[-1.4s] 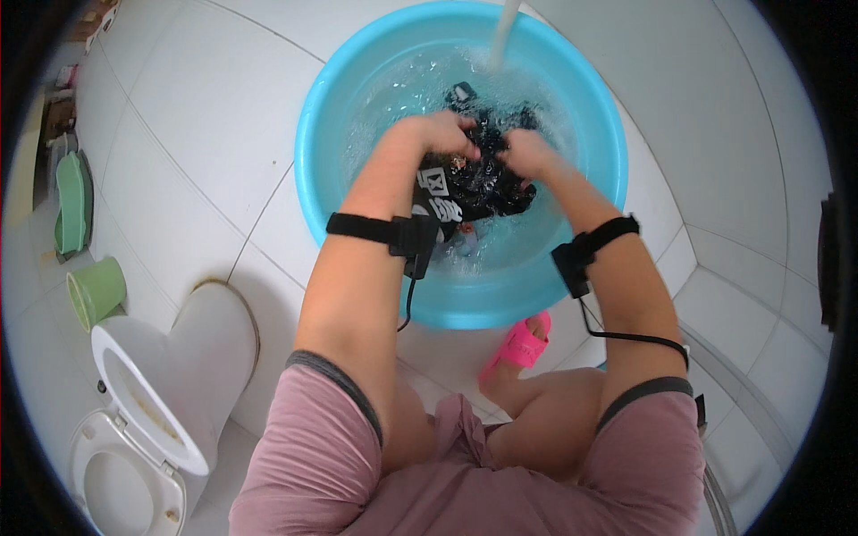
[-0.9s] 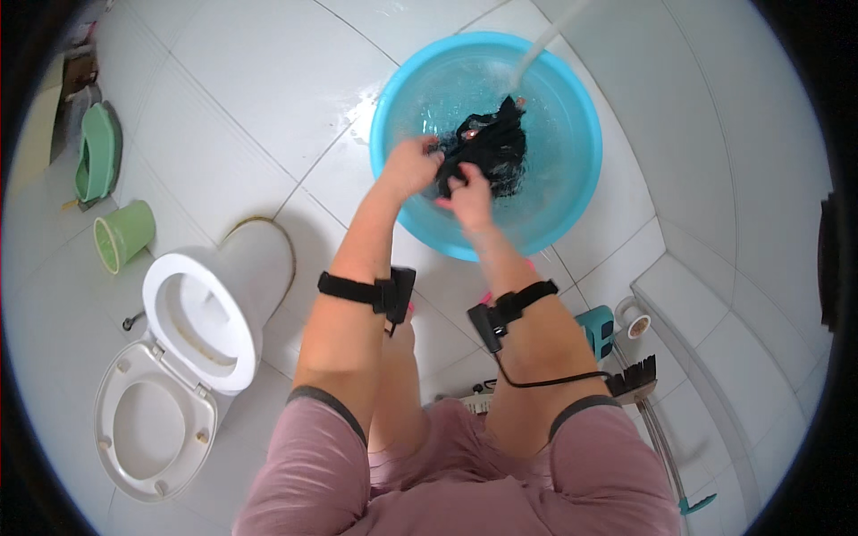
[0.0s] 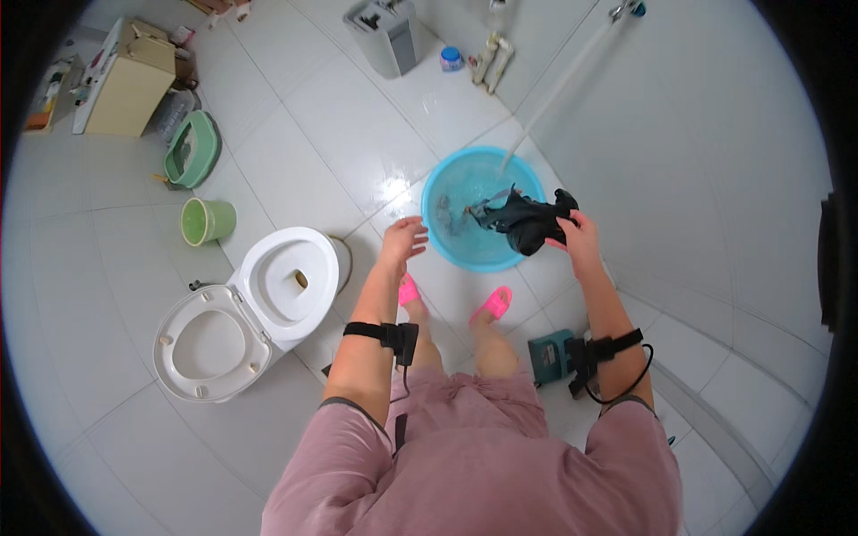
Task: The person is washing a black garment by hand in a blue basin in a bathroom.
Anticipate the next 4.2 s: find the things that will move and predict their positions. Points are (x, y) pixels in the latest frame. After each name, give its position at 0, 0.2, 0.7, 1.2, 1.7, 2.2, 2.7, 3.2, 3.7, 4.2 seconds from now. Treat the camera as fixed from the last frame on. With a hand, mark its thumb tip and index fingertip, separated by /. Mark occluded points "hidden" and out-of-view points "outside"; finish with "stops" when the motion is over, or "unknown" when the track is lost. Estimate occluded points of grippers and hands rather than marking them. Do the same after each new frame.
black garment: (531, 221) (542, 219) (543, 230) (545, 207) (514, 234) (465, 210) (475, 224) stops
left hand: (419, 225)/(422, 220) (431, 227)/(434, 220) (459, 221)/(460, 217) (490, 203)/(523, 235) (485, 217)/(491, 210) (485, 251)/(496, 230) (451, 236)/(448, 214) (471, 236)/(468, 208) (456, 242)/(459, 222) (467, 235)/(448, 228)
right hand: (559, 218)/(556, 214) (583, 213)/(577, 203) (584, 212)/(573, 185) (582, 228)/(574, 190) (554, 250)/(546, 232) (496, 199)/(488, 204) (497, 225)/(517, 210) (492, 230)/(505, 215) (483, 250)/(490, 241) (475, 233)/(483, 226)

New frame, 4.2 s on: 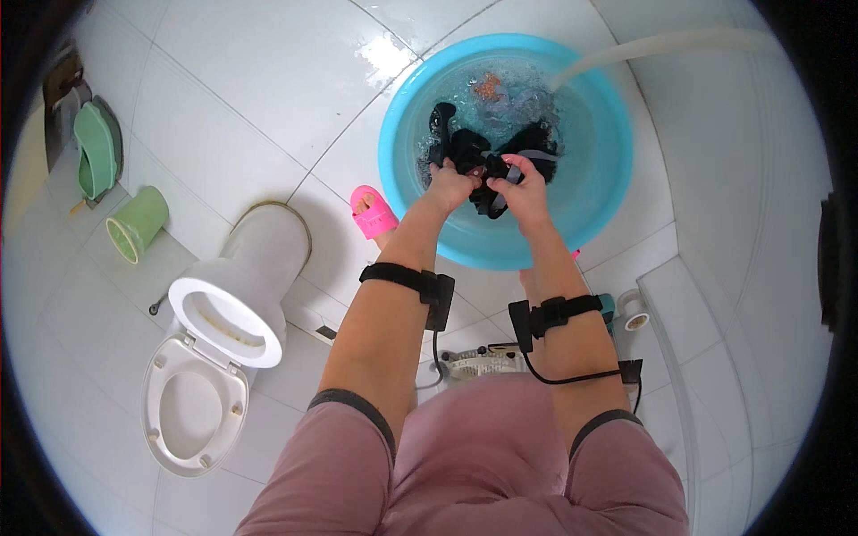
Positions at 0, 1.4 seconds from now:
black garment: (491, 158) (570, 362)
left hand: (481, 180)/(448, 157) (522, 217)/(573, 241)
right hand: (495, 179)/(508, 161) (597, 469)/(589, 482)

